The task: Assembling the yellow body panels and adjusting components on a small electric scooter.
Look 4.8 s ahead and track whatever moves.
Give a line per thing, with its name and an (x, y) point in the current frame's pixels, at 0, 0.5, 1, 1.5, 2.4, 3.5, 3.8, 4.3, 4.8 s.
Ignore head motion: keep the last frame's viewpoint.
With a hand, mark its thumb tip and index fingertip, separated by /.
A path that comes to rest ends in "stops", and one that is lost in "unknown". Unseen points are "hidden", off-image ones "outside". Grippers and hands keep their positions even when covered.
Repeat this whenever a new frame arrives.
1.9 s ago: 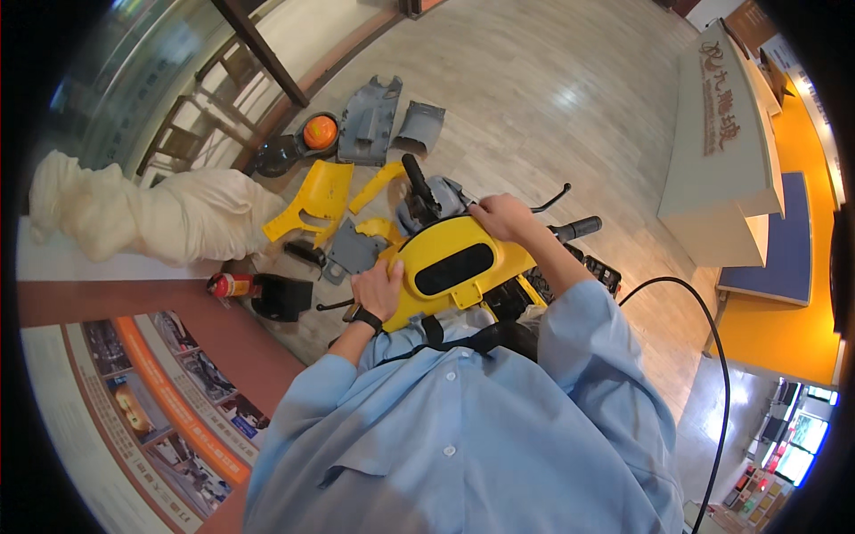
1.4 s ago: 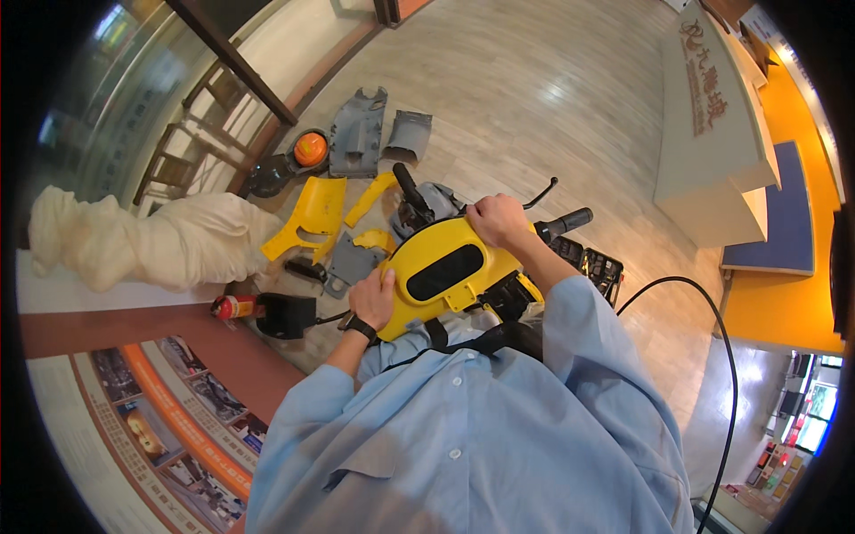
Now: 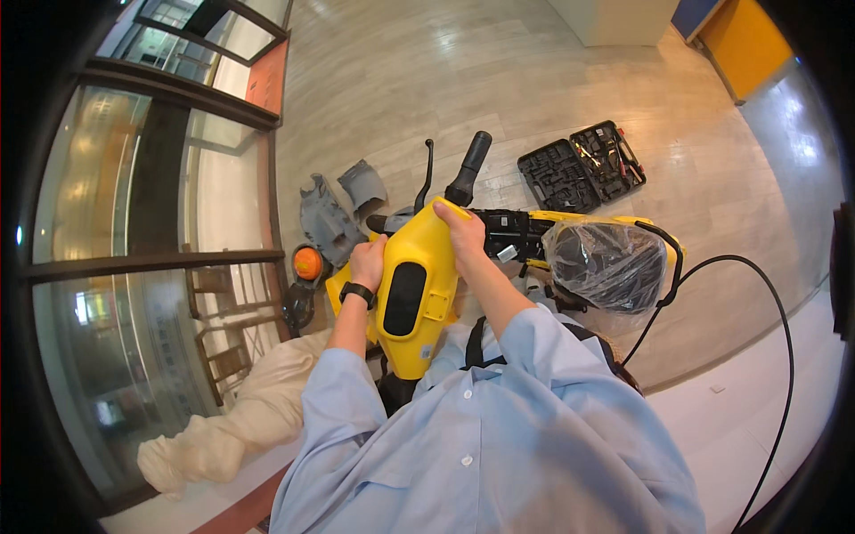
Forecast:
yellow scooter handlebar cover with black display: (417, 290) (411, 290) (404, 284) (403, 282) (406, 282) (433, 276) (435, 272) (431, 276) (436, 268)
left hand: (382, 235)/(381, 252) (423, 249)/(419, 235) (411, 251)/(408, 232) (405, 248)/(394, 229) (410, 251)/(400, 235) (419, 337)/(403, 330) (431, 329)/(411, 318) (437, 319)/(418, 311) (436, 319)/(423, 310)
right hand: (434, 206)/(446, 209) (437, 209)/(447, 215) (431, 310)/(403, 322) (427, 315)/(413, 320) (431, 315)/(430, 304) (429, 356)/(424, 338) (451, 348)/(462, 351) (397, 245)/(409, 226) (407, 218)/(419, 204)

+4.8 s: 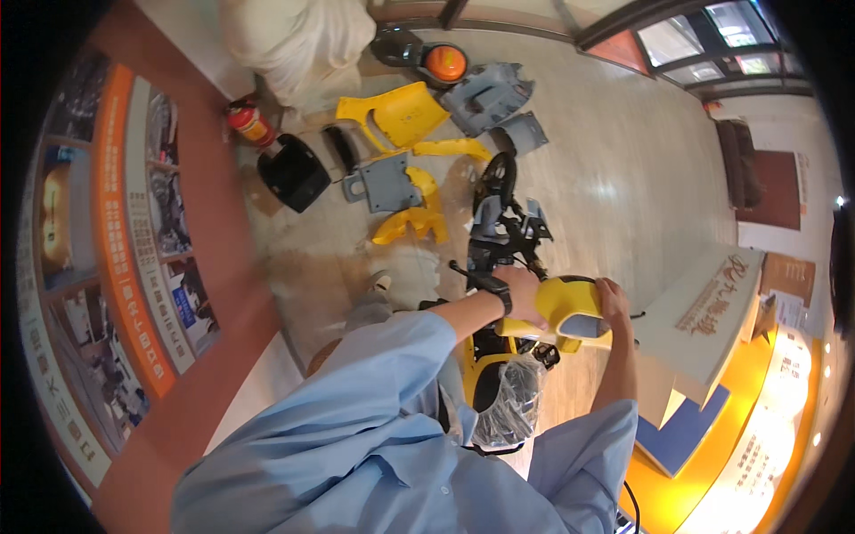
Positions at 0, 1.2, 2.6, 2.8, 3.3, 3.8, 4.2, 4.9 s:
yellow scooter handlebar cover with black display: (564, 310) (559, 308) (538, 278) (539, 279) (542, 288) (534, 293) (529, 306) (558, 318)
left hand: (541, 329)/(522, 294) (497, 347)/(517, 322) (467, 268)/(475, 260) (463, 268)/(473, 267) (571, 249)/(556, 224) (566, 254)/(538, 249) (556, 258)/(536, 257) (555, 295)/(539, 290)
right hand: (598, 281)/(596, 281) (593, 271)/(588, 274) (593, 266)/(583, 265) (601, 269)/(587, 272) (598, 271)/(587, 275) (593, 276)/(582, 283) (577, 269)/(567, 278) (578, 284)/(572, 294)

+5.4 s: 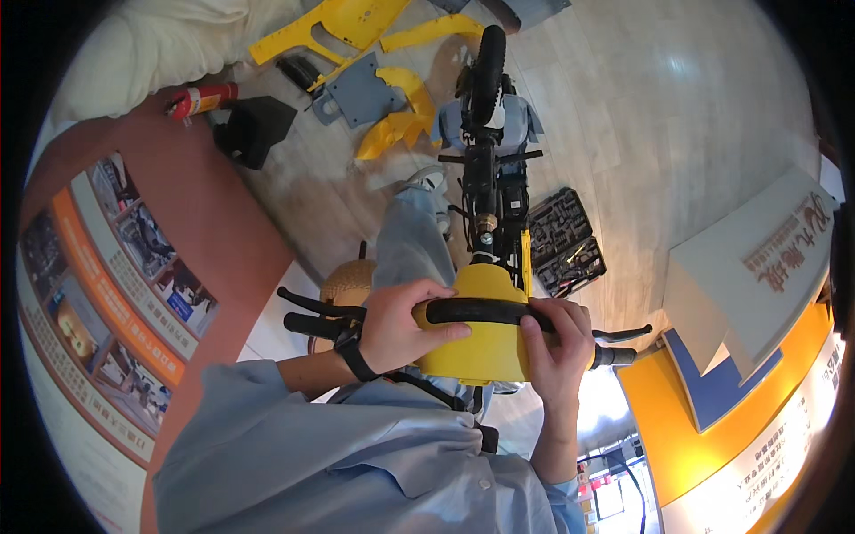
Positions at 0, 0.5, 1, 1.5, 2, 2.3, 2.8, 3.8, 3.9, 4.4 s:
left hand: (460, 331)/(450, 299) (459, 338)/(446, 302) (462, 340)/(435, 308) (457, 332)/(429, 309) (423, 317)/(427, 309) (425, 315)/(426, 307) (437, 332)/(440, 299) (428, 333)/(424, 300) (426, 333)/(423, 300) (434, 341)/(424, 299)
right hand: (528, 323)/(538, 304) (521, 328)/(532, 314) (523, 334)/(535, 320) (526, 326)/(538, 314) (460, 313)/(476, 316) (459, 309)/(475, 312) (451, 341)/(473, 302) (532, 380)/(563, 329) (533, 379)/(561, 329) (535, 375)/(554, 325)

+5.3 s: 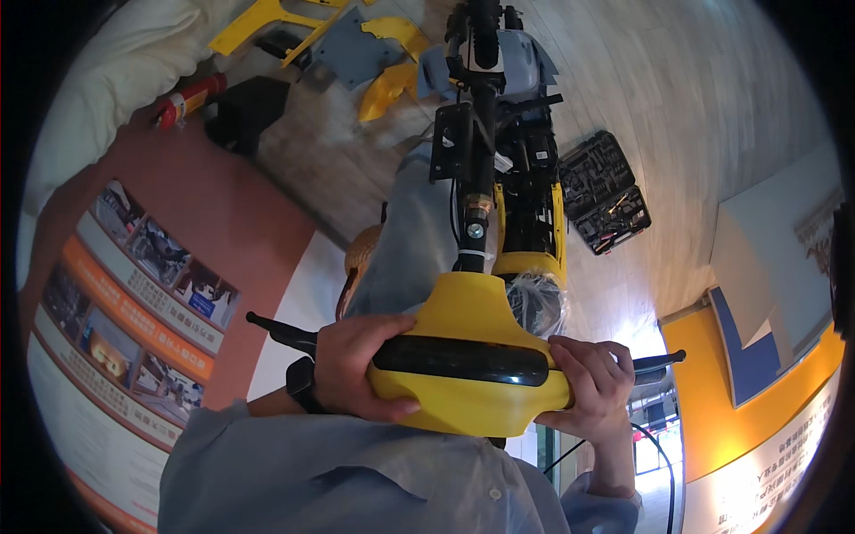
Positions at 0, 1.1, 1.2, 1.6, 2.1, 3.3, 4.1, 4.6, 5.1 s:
yellow scooter handlebar cover with black display: (465, 367) (457, 362) (468, 358) (470, 357) (471, 346) (513, 367) (461, 308) (470, 323) (439, 342)
left hand: (419, 402)/(408, 321) (430, 378)/(412, 322) (435, 369)/(421, 314) (399, 344)/(400, 310) (345, 312)/(353, 285) (508, 367)/(496, 294) (371, 315)/(371, 330) (361, 324)/(387, 345) (334, 319)/(377, 376)
right hand: (526, 403)/(554, 347) (506, 398)/(545, 330) (513, 387)/(552, 324) (514, 375)/(550, 335) (555, 381)/(554, 333) (552, 384)/(561, 324) (593, 335)/(587, 296) (611, 350)/(606, 315) (612, 402)/(632, 365)

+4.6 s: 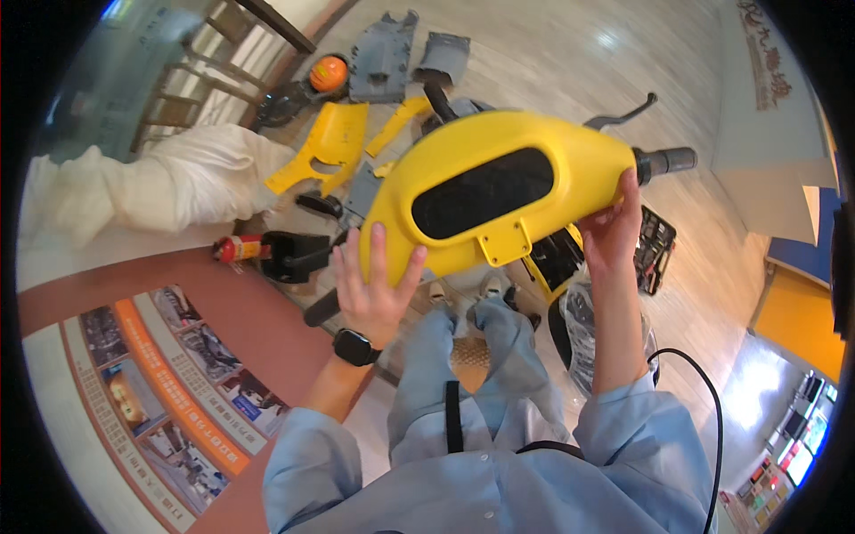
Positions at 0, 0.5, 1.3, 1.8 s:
yellow scooter handlebar cover with black display: (488, 194) (460, 199) (470, 150) (488, 197)
left hand: (399, 265)/(420, 243) (369, 243)/(405, 229) (377, 228)/(381, 218) (376, 232)/(384, 222)
right hand: (633, 170)/(605, 159) (650, 153)/(622, 119) (649, 120)/(616, 95) (429, 187)/(399, 215)

